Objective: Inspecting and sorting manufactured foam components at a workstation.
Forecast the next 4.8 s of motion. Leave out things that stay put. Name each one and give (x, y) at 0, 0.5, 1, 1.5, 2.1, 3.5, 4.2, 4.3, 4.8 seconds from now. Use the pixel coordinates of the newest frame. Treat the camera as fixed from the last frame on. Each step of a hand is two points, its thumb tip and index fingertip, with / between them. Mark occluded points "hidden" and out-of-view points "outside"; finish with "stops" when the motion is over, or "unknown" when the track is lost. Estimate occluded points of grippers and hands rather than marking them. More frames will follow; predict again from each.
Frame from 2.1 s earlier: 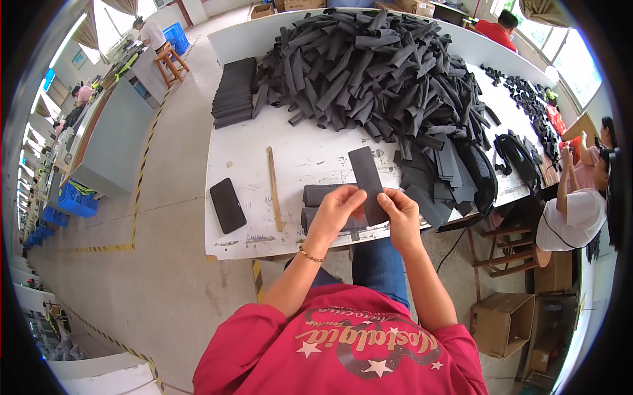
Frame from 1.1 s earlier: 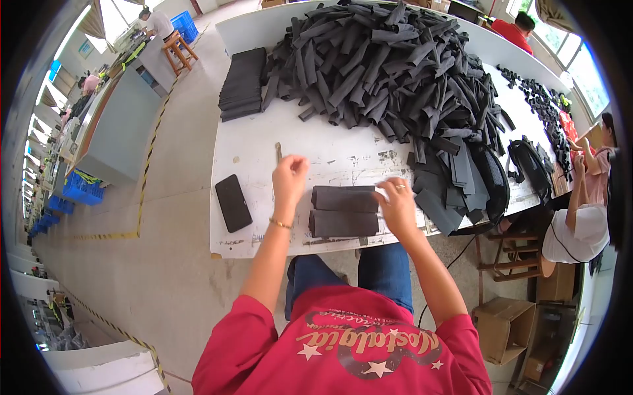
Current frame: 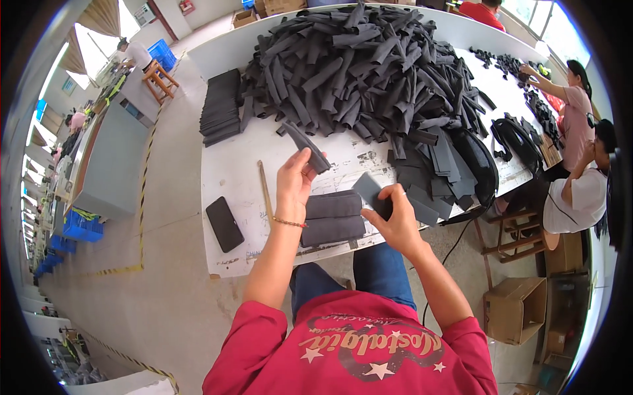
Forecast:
dark gray fabric sleeve: (305, 146) (322, 164) (332, 173) (330, 173) (308, 175) (324, 189) (317, 187) (317, 185) (328, 183)
flat gray foam insert: (372, 195) (362, 196) (368, 190) (368, 193) (355, 205) hidden hidden hidden hidden
left hand: (305, 148)/(312, 151) (326, 159)/(332, 159) (339, 168)/(347, 168) (336, 169)/(342, 168) (341, 173)/(350, 166) (330, 177)/(345, 170) (321, 176)/(336, 166) (316, 173)/(333, 163) (301, 166)/(320, 159)
right hand: (368, 212)/(384, 196) (371, 208)/(371, 193) (379, 202)/(379, 187) (389, 206)/(380, 188) (357, 213)/(361, 194) (368, 213)/(369, 209) (352, 211)/(359, 204) (354, 200)/(361, 199) (366, 197)/(371, 196)

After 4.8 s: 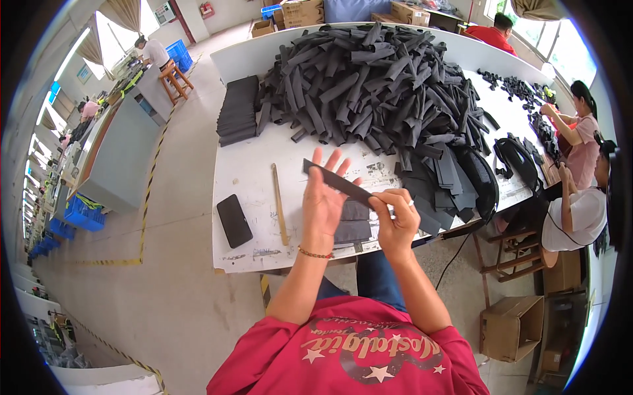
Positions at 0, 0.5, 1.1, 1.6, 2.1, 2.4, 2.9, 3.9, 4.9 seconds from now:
dark gray fabric sleeve: (339, 184) (359, 183) (367, 187) (357, 197) (355, 207) (356, 211) (357, 212) (345, 212) (331, 209)
left hand: (316, 167)/(332, 162) (351, 185)/(354, 187) (364, 208)/(367, 211) (350, 194)/(354, 197) (344, 190)/(343, 195) (343, 189)/(344, 193) (330, 181)/(337, 187) (338, 202)/(343, 204) (305, 193)/(304, 194)
right hand: (373, 199)/(377, 198) (376, 201)/(372, 193) (379, 202)/(372, 199) (369, 211)/(364, 209) (368, 220)/(365, 217) (369, 224)/(366, 222) (369, 225)/(366, 222) (362, 222)/(358, 222) (376, 199)/(364, 207)

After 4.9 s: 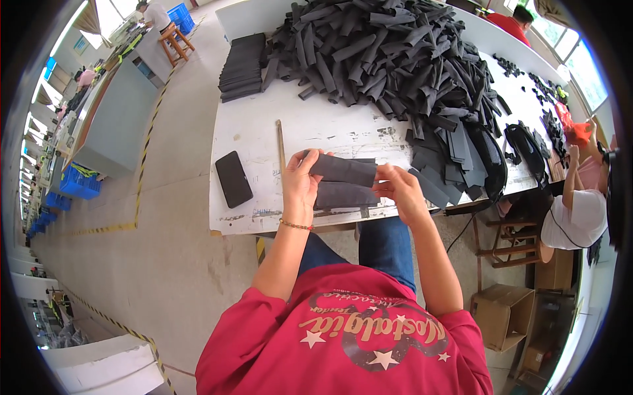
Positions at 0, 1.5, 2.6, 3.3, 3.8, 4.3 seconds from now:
dark gray fabric sleeve: (342, 170) (328, 167) stops
dark gray fabric sleeve: hidden hidden (329, 111) (357, 127) (346, 132) (348, 140)
flat gray foam insert: (430, 189) (430, 189) (383, 153) (394, 144) (388, 165) (388, 160)
left hand: (315, 150)/(313, 151) (313, 133)/(310, 135) (330, 108)/(332, 111) (362, 124)/(356, 126) (368, 128)/(380, 130) (375, 140)/(390, 144)
right hand: (390, 163)/(376, 171) (396, 174)/(405, 170) (379, 171)/(390, 156) (397, 158)/(402, 144) (388, 179)/(398, 161) (383, 174)/(389, 165)

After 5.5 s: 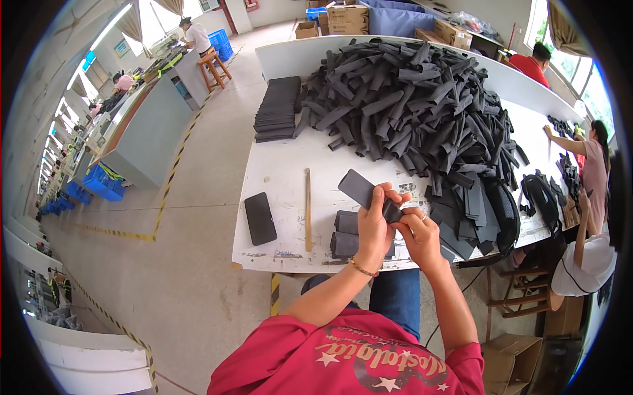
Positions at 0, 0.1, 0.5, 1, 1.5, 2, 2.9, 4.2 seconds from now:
dark gray fabric sleeve: (370, 196) (370, 196) (369, 194) (374, 204) (380, 210) (364, 243) (371, 235) (367, 248)
left hand: (377, 187)/(390, 187) (375, 187)/(389, 187) (371, 184)/(387, 182) (363, 180)/(378, 178) (358, 186)/(363, 185) (345, 232)/(339, 232) (342, 231)/(335, 226) (341, 243)/(333, 238)
right hand: (396, 225)/(402, 223) (396, 225)/(402, 223) (393, 223)/(400, 218) (407, 212)/(411, 216) (410, 218)/(417, 219) (387, 238)/(391, 239) (399, 237)/(405, 237) (396, 254)/(403, 252)

